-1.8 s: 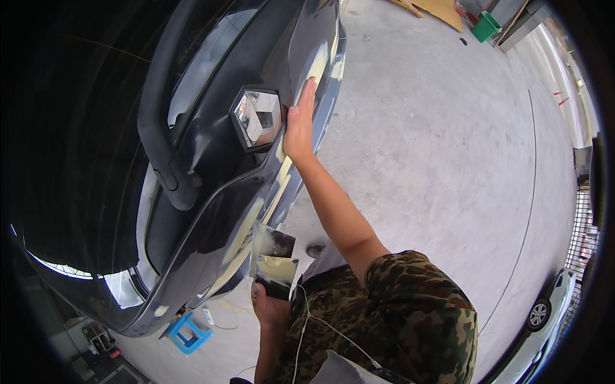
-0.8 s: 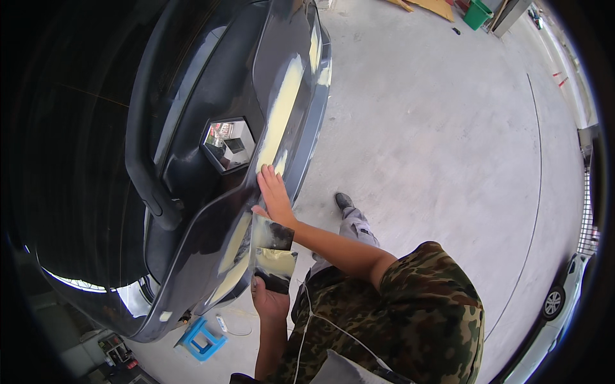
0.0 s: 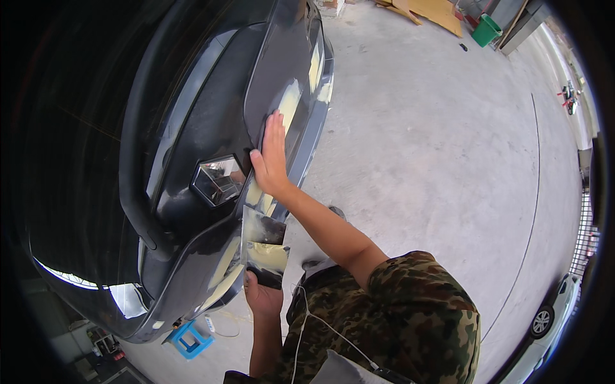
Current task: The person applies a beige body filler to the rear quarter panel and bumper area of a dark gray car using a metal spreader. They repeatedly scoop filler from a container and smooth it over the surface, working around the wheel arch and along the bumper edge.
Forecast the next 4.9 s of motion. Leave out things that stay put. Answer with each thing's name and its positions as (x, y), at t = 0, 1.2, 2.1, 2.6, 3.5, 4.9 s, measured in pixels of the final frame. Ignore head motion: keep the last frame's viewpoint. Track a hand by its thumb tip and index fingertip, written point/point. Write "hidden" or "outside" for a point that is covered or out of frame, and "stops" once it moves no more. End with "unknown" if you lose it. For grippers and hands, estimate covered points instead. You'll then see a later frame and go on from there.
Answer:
small metal spreader blade: (265, 228) (340, 173) (307, 108) (308, 113) (304, 80) (276, 120)
black-handled putty knife loaded with beige filler: (266, 262) (316, 181) (292, 243) (289, 233) (285, 234) (277, 239)
left hand: (247, 271)/(253, 249) (310, 200)/(306, 184) (286, 251)/(283, 243) (281, 243)/(279, 233) (276, 242)/(275, 233) (264, 246)/(265, 237)
right hand: (256, 149)/(273, 115) (349, 174)/(342, 162) (307, 118)/(305, 106) (312, 126)/(308, 111) (312, 93)/(308, 78) (271, 145)/(271, 120)

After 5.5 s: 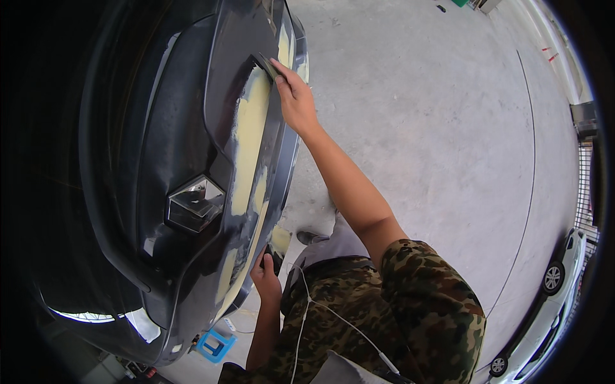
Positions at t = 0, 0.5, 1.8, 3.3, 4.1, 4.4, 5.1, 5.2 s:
small metal spreader blade: (267, 67) (256, 101) (262, 110) (245, 167) (262, 102) (283, 90) (257, 112) (255, 127)
black-handled putty knife loaded with beige filler: (278, 245) (269, 251) (267, 256) (258, 262) (261, 257) (266, 249) (260, 261) (260, 263)
left hand: (267, 254)/(267, 245) (258, 259)/(259, 251) (257, 264)/(258, 254) (245, 269)/(249, 262) (251, 265)/(253, 255) (254, 259)/(255, 250) (249, 269)/(251, 262) (249, 271)/(252, 263)
right hand: (280, 81)/(274, 64) (263, 114)/(254, 95) (263, 127)/(261, 101) (250, 182)/(241, 165) (262, 118)/(261, 93) (289, 100)/(283, 82) (267, 129)/(256, 110) (264, 144)/(253, 125)

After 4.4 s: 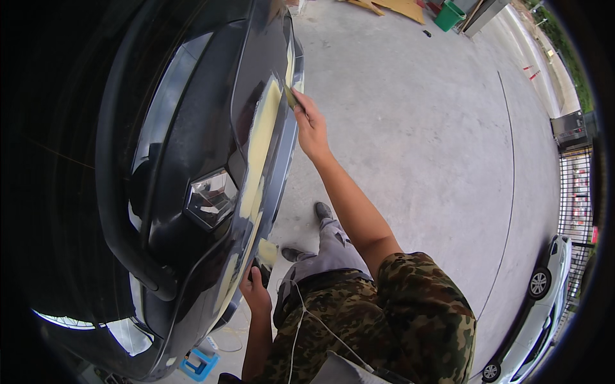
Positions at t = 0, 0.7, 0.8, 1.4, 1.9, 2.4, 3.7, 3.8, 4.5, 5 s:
small metal spreader blade: (291, 98) (268, 116) (265, 130) (274, 170) (281, 87) (295, 96) (260, 180) (283, 158) (282, 111) (291, 90)
black-handled putty knife loaded with beige filler: (265, 258) (258, 272) (258, 274) (264, 273) (264, 271) (265, 266) (266, 276) (267, 277) (272, 263) (271, 270)
left hand: (254, 268)/(254, 260) (247, 280)/(249, 273) (247, 282)/(249, 275) (253, 280)/(254, 272) (254, 280)/(254, 271) (255, 274)/(255, 265) (255, 285)/(257, 276) (256, 285)/(257, 275) (261, 273)/(262, 264) (260, 279)/(262, 271)
right hand: (296, 109)/(291, 91) (276, 133)/(268, 114) (273, 147)/(264, 128) (279, 181)/(274, 162) (283, 102)/(284, 83) (300, 101)/(297, 84) (267, 192)/(260, 175) (286, 167)/(282, 148) (289, 119)/(286, 99) (293, 96)/(288, 80)

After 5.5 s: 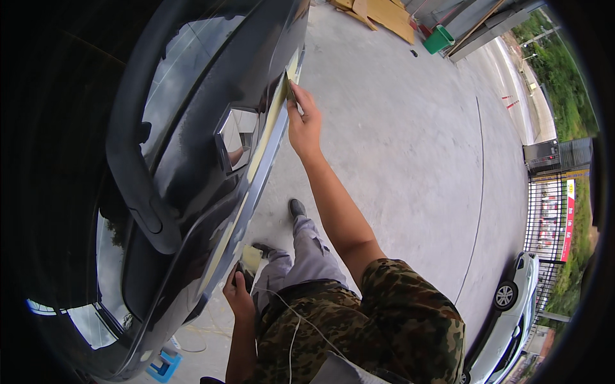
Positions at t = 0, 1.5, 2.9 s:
small metal spreader blade: (290, 91) (306, 82) (300, 70)
black-handled putty knife loaded with beige filler: (250, 263) (263, 246) (255, 254)
left hand: (238, 272)/(239, 263) (254, 258)/(250, 248) (245, 263)/(243, 254)
right hand: (292, 102)/(291, 83) (309, 92)/(310, 73) (303, 77)/(301, 61)

